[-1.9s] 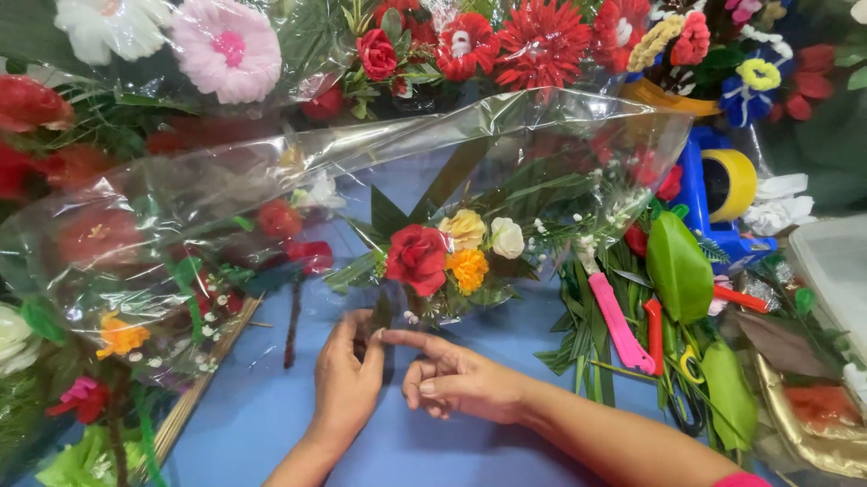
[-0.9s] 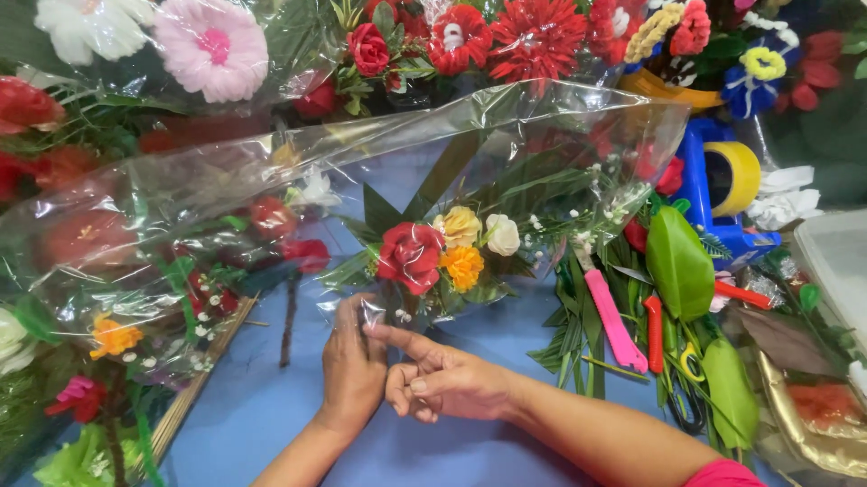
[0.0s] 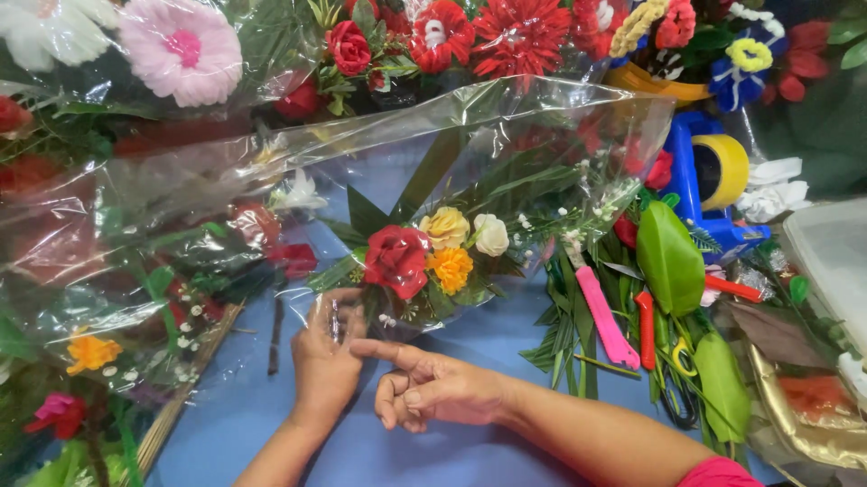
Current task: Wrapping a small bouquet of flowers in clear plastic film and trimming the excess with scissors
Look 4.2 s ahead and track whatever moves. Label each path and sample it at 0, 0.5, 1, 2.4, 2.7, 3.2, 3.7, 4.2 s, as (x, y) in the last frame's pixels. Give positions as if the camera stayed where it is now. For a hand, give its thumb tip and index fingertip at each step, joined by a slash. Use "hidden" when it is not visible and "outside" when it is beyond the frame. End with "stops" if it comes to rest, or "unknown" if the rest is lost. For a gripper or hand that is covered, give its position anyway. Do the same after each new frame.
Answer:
left hand: (358, 314)/(359, 298) (364, 305)/(367, 291) (369, 305)/(371, 295) (369, 292)/(368, 286) (370, 289)/(368, 283) (373, 281)/(364, 292) (375, 274)/(370, 282) (373, 273)/(370, 285)
right hand: (405, 403)/(352, 350) (410, 391)/(359, 340) (415, 386)/(365, 341) (522, 268)/(531, 247) (514, 256)/(531, 267) (513, 261)/(501, 243) (521, 263)/(517, 265) (511, 261)/(511, 264)

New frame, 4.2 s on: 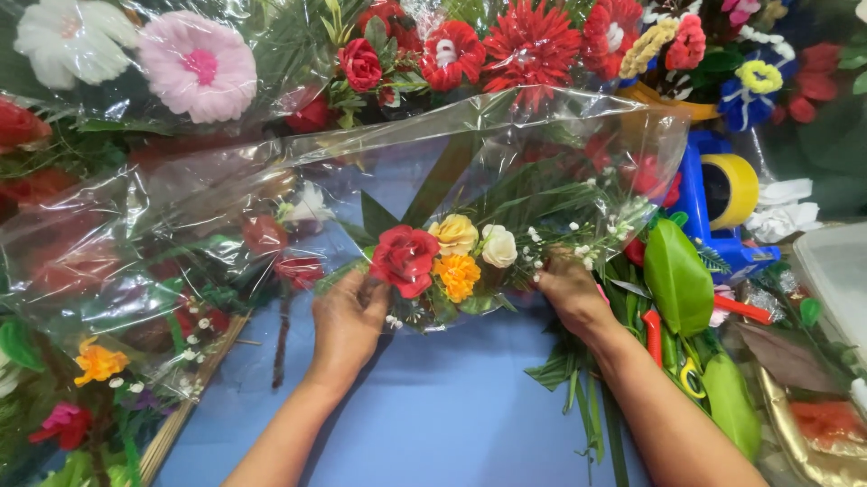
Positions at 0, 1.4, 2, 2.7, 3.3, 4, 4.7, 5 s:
clear plastic film: (336, 223) (333, 241) stops
left hand: (382, 288)/(379, 300) (363, 323)/(351, 317) (348, 308)/(324, 283) (362, 297)/(344, 275) (348, 292)/(340, 278) (375, 284)/(377, 281) (382, 285)/(347, 322) (388, 282)/(349, 322)
right hand: (520, 278)/(520, 281) (517, 272)/(514, 255) (516, 273)/(508, 254) (517, 275)/(508, 263) (517, 279)/(509, 271) (517, 279)/(510, 277) (516, 279)/(506, 270) (517, 278)/(507, 270)

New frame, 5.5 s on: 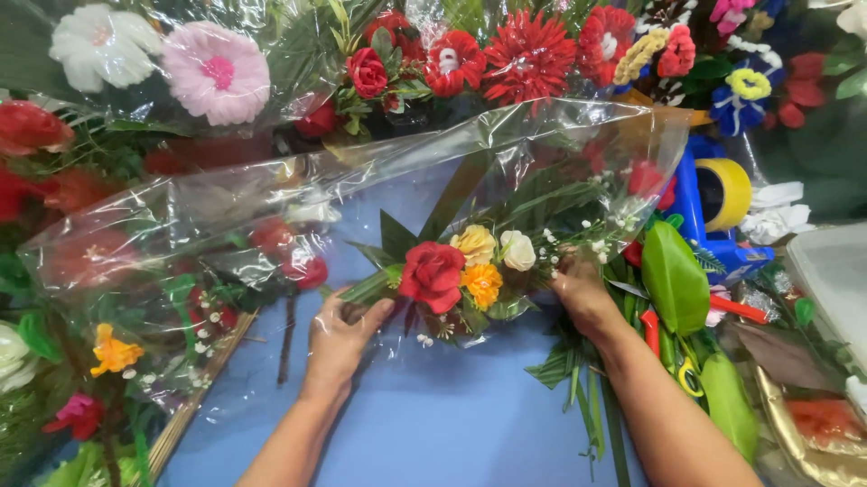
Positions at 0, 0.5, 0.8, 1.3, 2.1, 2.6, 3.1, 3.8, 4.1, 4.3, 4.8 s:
clear plastic film: (349, 238) (353, 268) (357, 276) (353, 277) (346, 277) (340, 283) (341, 279) (335, 285) stops
small mixed flower bouquet: (459, 276) (472, 286) (474, 286) (466, 297) stops
left hand: (388, 302)/(370, 286) (258, 344)/(243, 311) (94, 397)/(136, 347) (19, 377)/(33, 347) (11, 343)/(3, 365) outside outside outside/(21, 344) outside outside outside
right hand: (527, 269)/(529, 248) (535, 268)/(533, 252) (533, 267)/(531, 250) (571, 289)/(567, 284) (511, 179)/(503, 127) (497, 142)/(508, 142) (493, 147)/(501, 148) (512, 143)/(512, 146) (514, 143)/(517, 148) (499, 147)/(499, 131) (367, 228)/(361, 204)

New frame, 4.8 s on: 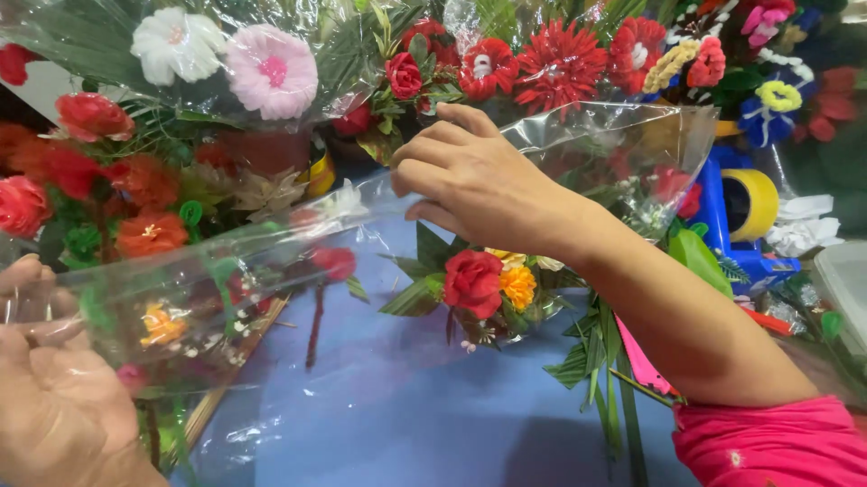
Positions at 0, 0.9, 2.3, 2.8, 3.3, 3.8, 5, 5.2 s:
left hand: (16, 329)/(16, 281) (117, 340)/(49, 312) (205, 390)/(200, 371) outside/(191, 347) (316, 377)/(299, 322) (309, 339)/(304, 329) (319, 336)/(306, 323) (318, 332)/(314, 324)
right hand: (407, 216)/(404, 192) (329, 231)/(352, 219) (329, 226)/(349, 225) (328, 224)/(345, 223) (330, 238)/(343, 234) (348, 261)/(345, 237) (367, 225)/(349, 233) (360, 225)/(349, 228)

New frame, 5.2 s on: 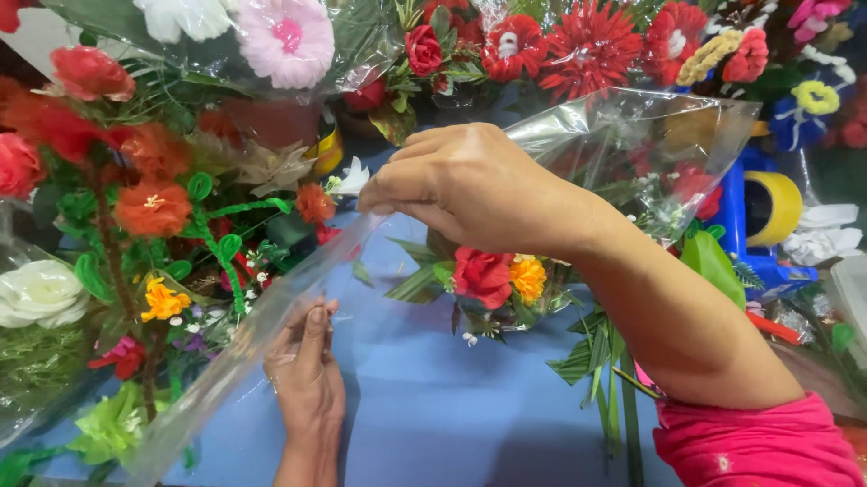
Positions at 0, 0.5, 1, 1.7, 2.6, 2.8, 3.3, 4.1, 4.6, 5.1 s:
clear plastic film: (379, 250) (376, 255) (376, 252) (392, 243) (394, 243) (394, 243) (385, 250) (440, 218) stops
large green leaf: (713, 268) (713, 268) (713, 268) (713, 268) (713, 268) (713, 268) (713, 268) (713, 268) (713, 282) (738, 259)
left hand: (321, 312)/(317, 303) (333, 310)/(324, 302) (344, 303)/(334, 295) (357, 297)/(345, 270) (355, 285)/(355, 277) stops
right hand: (379, 205)/(366, 207) (374, 227)/(354, 208) (376, 199)/(367, 208) (395, 201)/(402, 210) (399, 194)/(395, 203) (398, 191)/(399, 202) (392, 186)/(384, 213) (725, 301)/(715, 283) (690, 331)/(741, 295) (775, 298)/(797, 289)

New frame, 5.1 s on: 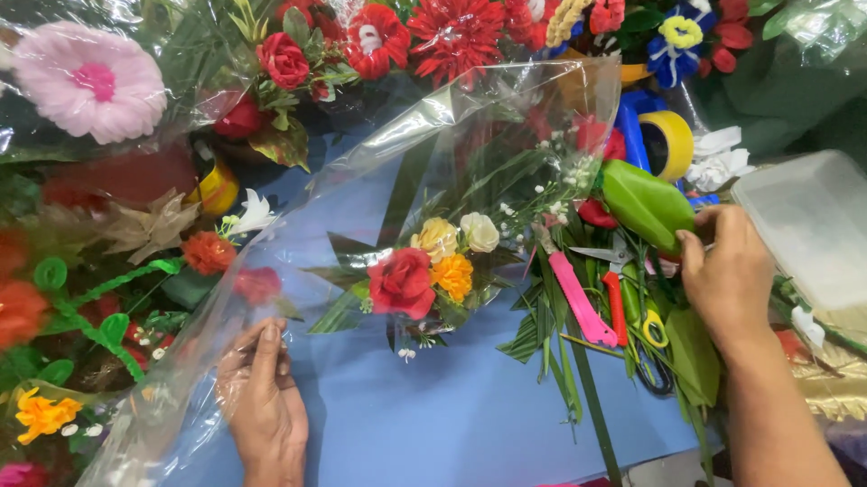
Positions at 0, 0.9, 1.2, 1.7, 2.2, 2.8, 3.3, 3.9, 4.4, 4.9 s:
red-handled shears: (616, 264) (621, 264) (624, 265) (676, 257) (715, 257) (715, 262) (738, 233) (767, 318) (687, 434) (613, 456)
large green leaf: (648, 206) (649, 229) (649, 229) (692, 211) (716, 214) (610, 227) stops
single red rosebud stem: (596, 214) (596, 214) (596, 214) (607, 230) (626, 257) (674, 235) (608, 295) stops
right hand: (687, 235)/(703, 223) (611, 301)/(636, 288) (626, 306)/(629, 288) (699, 291)/(697, 251) (748, 282)/(757, 220) (742, 270)/(732, 251) (775, 246)/(759, 243) (792, 327)/(751, 310) (713, 455)/(656, 470) outside

